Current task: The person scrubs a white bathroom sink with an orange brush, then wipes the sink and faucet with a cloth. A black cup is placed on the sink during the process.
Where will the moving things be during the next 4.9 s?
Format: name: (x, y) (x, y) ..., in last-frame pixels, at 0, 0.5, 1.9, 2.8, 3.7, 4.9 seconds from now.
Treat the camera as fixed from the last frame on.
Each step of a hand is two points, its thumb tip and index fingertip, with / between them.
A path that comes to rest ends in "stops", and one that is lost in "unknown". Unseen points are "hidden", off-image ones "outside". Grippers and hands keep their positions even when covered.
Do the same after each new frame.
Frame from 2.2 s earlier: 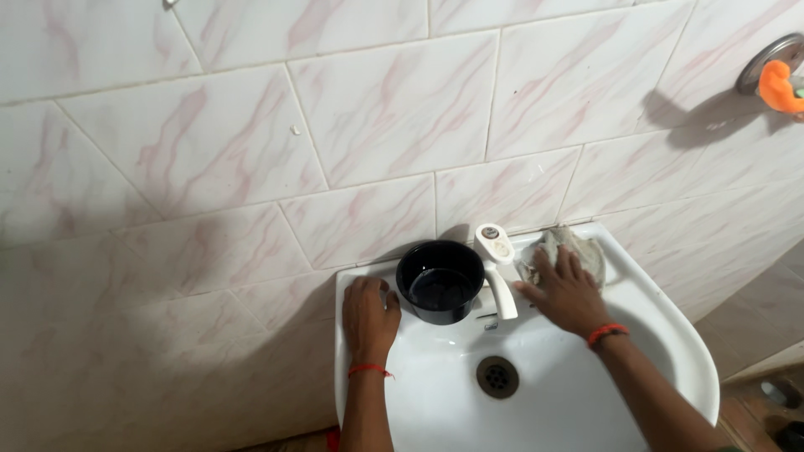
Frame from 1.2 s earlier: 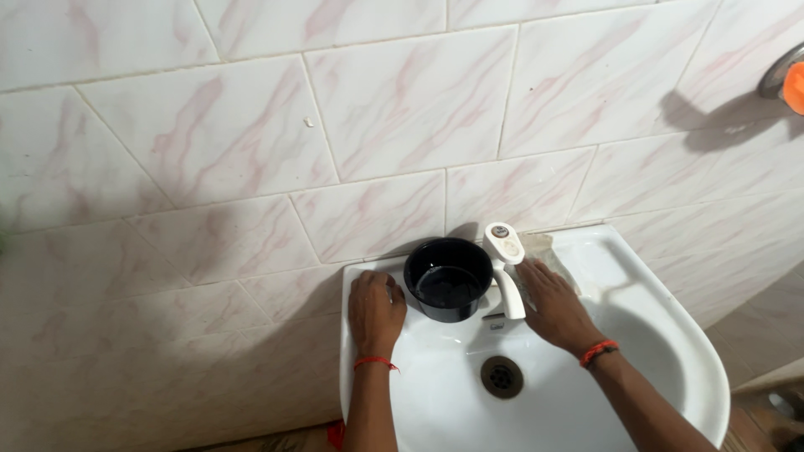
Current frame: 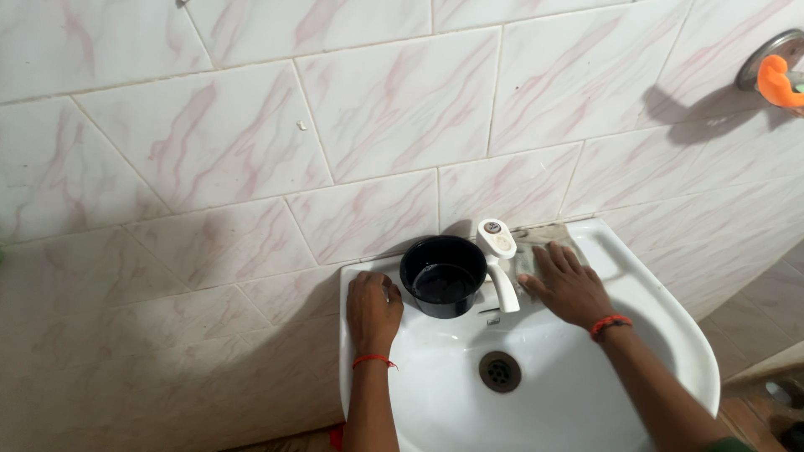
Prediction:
right hand: (519, 288)/(533, 250) (502, 316)/(504, 261) (499, 332)/(513, 265) (507, 337)/(508, 267) (534, 313)/(533, 245) (538, 337)/(529, 257)

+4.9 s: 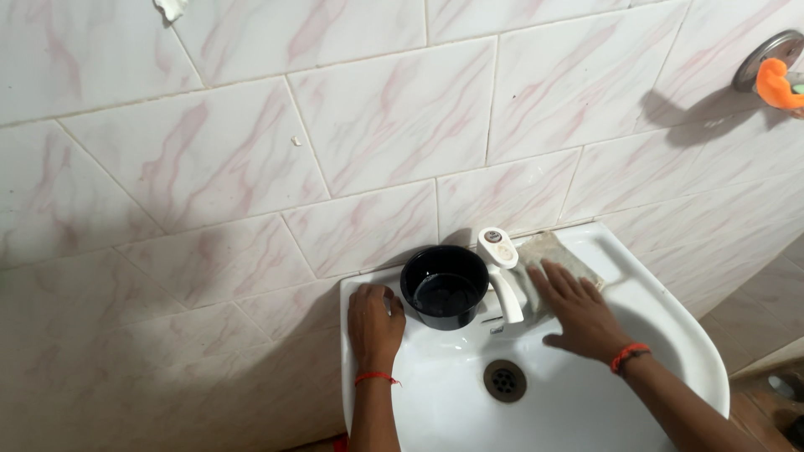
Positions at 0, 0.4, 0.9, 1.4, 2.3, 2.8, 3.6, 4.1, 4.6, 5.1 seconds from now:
off-white cloth: (554, 262) (554, 258) (559, 254) (561, 255) (545, 261) (554, 256) (541, 273) (547, 266) (548, 268) (578, 257)
right hand: (541, 343)/(530, 262) (538, 338)/(530, 257) (540, 323)/(535, 251) (527, 325)/(530, 253) (530, 342)/(514, 265) (539, 326)/(529, 255) (565, 279)/(561, 275) (525, 304)/(507, 274) (517, 331)/(519, 272) (556, 319)/(564, 252)

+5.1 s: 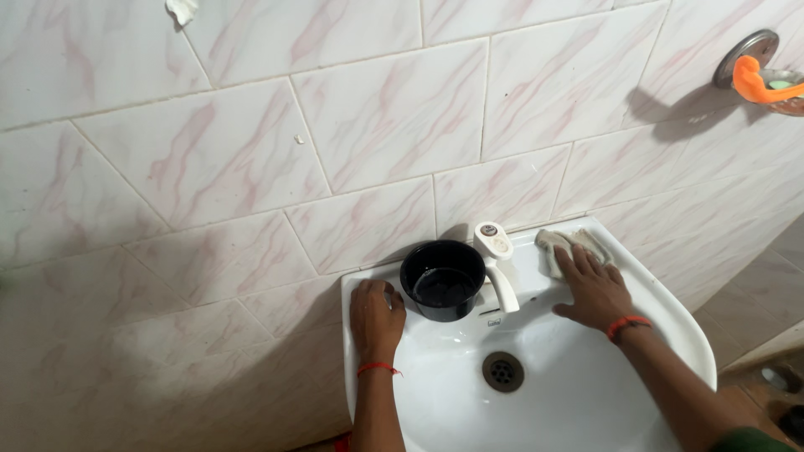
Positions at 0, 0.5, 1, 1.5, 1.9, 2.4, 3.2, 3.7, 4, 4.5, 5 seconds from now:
off-white cloth: (572, 250) (546, 263) (534, 256) (546, 252) (545, 258) (536, 261) (551, 252) (537, 261) (542, 256) (544, 261) (547, 254)
right hand: (552, 311)/(558, 245) (520, 325)/(525, 258) (519, 318)/(508, 251) (531, 314)/(531, 244) (526, 316)/(520, 251) (528, 323)/(506, 260) (539, 319)/(535, 244) (515, 331)/(504, 260) (525, 314)/(517, 248) (526, 322)/(518, 255) (529, 308)/(533, 241)

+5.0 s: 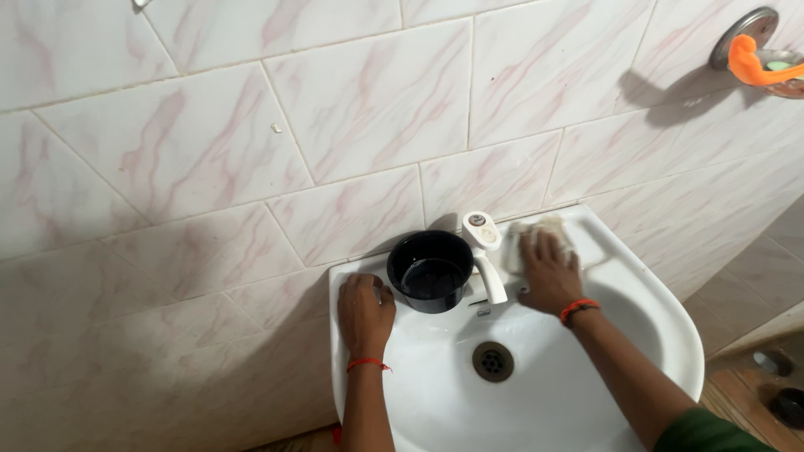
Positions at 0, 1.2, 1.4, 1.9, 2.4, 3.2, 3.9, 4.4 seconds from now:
off-white cloth: (538, 244) (487, 246) (485, 236) (485, 243) (500, 234) (434, 243) (522, 267) (528, 260)
left hand: (384, 289)/(380, 289) (384, 289)/(379, 288) (385, 291)/(380, 290) (385, 290)/(379, 288) (405, 304)/(387, 248) (436, 303)/(398, 258) (365, 290)/(349, 264) (371, 285)/(361, 274)
right hand: (519, 297)/(524, 231) (520, 269)/(485, 230) (525, 254)/(485, 226) (527, 263)/(482, 232) (519, 246)/(497, 224) (443, 249)/(434, 240) (519, 308)/(506, 265) (522, 296)/(513, 256)

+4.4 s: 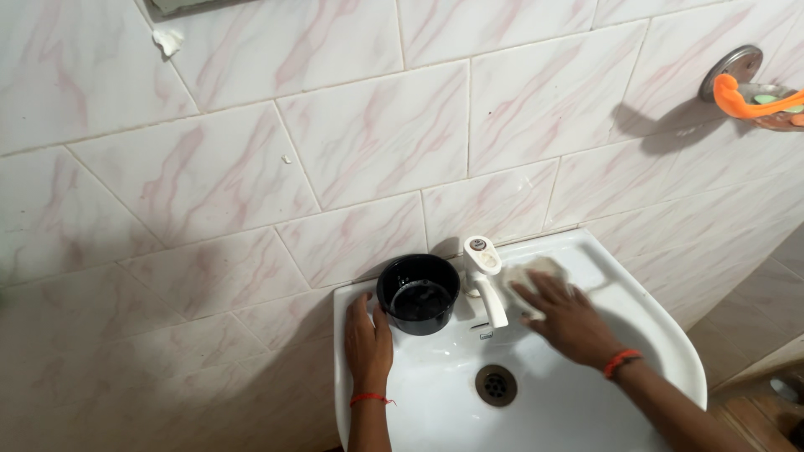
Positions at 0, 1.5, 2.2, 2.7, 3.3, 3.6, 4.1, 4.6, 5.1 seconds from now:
off-white cloth: (533, 281) (544, 269) (552, 266) (537, 273) (526, 275) (584, 258) (545, 263) (526, 276) (598, 279)
left hand: (378, 305)/(368, 294) (385, 317)/(384, 310) stops
right hand: (526, 317)/(517, 278) (514, 315)/(538, 257) (517, 322)/(529, 253) (518, 323)/(517, 265) (513, 304)/(505, 271) (567, 284)/(569, 265) (530, 294)/(529, 265) (513, 315)/(497, 278) (594, 310)/(591, 283)

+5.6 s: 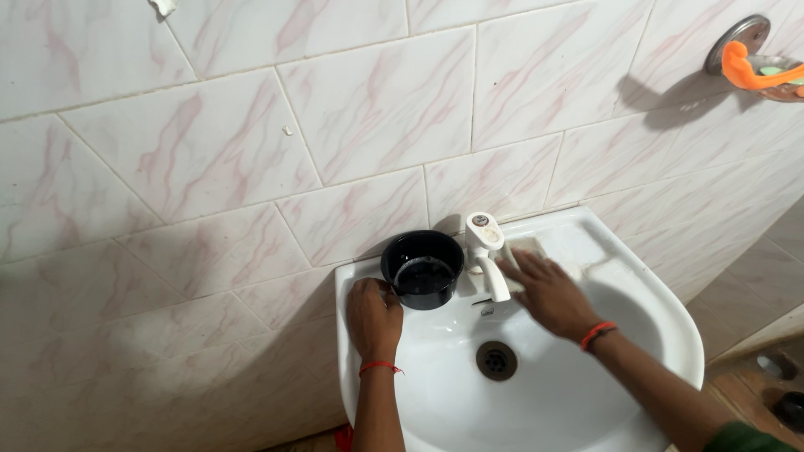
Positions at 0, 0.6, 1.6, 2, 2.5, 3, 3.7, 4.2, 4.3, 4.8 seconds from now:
off-white cloth: (524, 257) (578, 236) (530, 258) (557, 250) (471, 226) (480, 290) (569, 244) (541, 250) (552, 237) (591, 245)
left hand: (388, 293)/(386, 292) (398, 299)/(384, 280) (397, 304)/(383, 285) stops
right hand: (516, 291)/(504, 255) (575, 257)/(575, 239) (523, 287)/(514, 251) (550, 239)/(548, 255) (479, 238)/(470, 214) (486, 302)/(473, 272) (575, 236)/(560, 253) (532, 277)/(522, 246) (533, 263)/(529, 238) (589, 272)/(582, 248)

